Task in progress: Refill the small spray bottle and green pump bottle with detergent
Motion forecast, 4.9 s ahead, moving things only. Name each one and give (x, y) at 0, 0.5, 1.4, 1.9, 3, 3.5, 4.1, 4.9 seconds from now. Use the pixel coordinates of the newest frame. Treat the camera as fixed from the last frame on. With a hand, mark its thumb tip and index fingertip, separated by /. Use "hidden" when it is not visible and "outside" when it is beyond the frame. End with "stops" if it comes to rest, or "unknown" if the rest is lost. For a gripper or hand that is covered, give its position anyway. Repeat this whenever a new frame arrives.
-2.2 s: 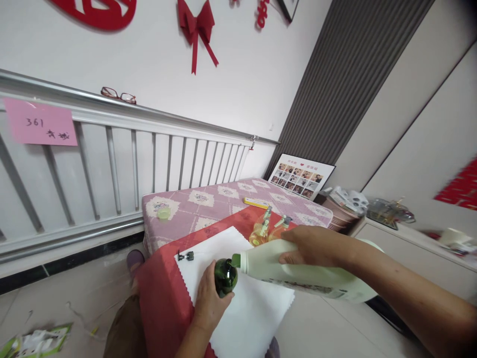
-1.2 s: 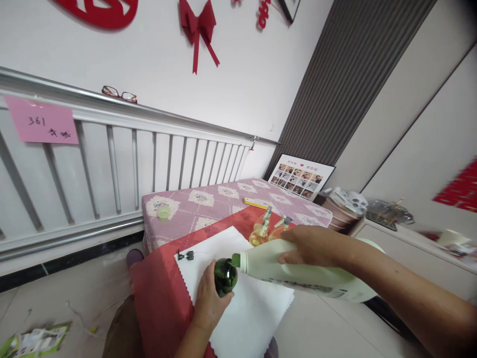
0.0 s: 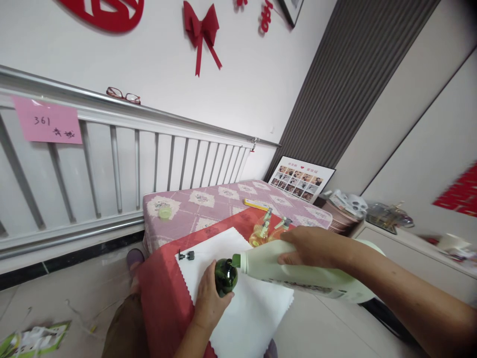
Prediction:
large pale green detergent jug: (305, 270) (305, 270) (304, 270) (307, 283) (268, 256) stops
left hand: (226, 293)/(214, 262) (227, 293)/(214, 262) (227, 292)/(214, 262) (226, 292)/(212, 262) (224, 292)/(206, 263) (223, 289)/(205, 263) (209, 270)/(206, 263) unknown
right hand: (282, 258)/(287, 254) (282, 259)/(287, 255) (281, 258)/(287, 256) (288, 264)/(295, 266) (275, 268)/(274, 266) (274, 270)/(274, 273) stops

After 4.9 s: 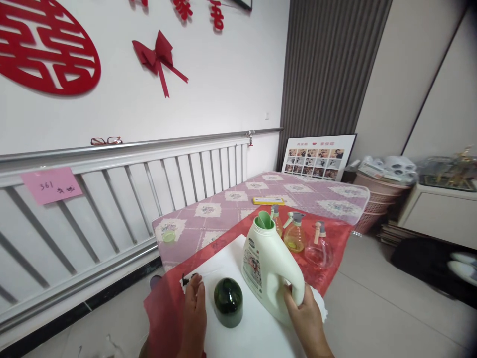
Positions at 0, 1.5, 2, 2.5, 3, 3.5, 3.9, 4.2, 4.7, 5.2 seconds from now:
dark pump head with dip tube: hidden hidden (227, 354) (259, 305) (242, 254) (231, 279) stops
right hand: (285, 284)/(290, 286) (294, 298)/(301, 281) outside/(223, 343) (246, 309)/(245, 292) (230, 260)/(233, 256) (223, 281)/(223, 279) (225, 290)/(222, 268) (222, 287)/(221, 274) (224, 288)/(229, 268) (224, 288)/(230, 269)

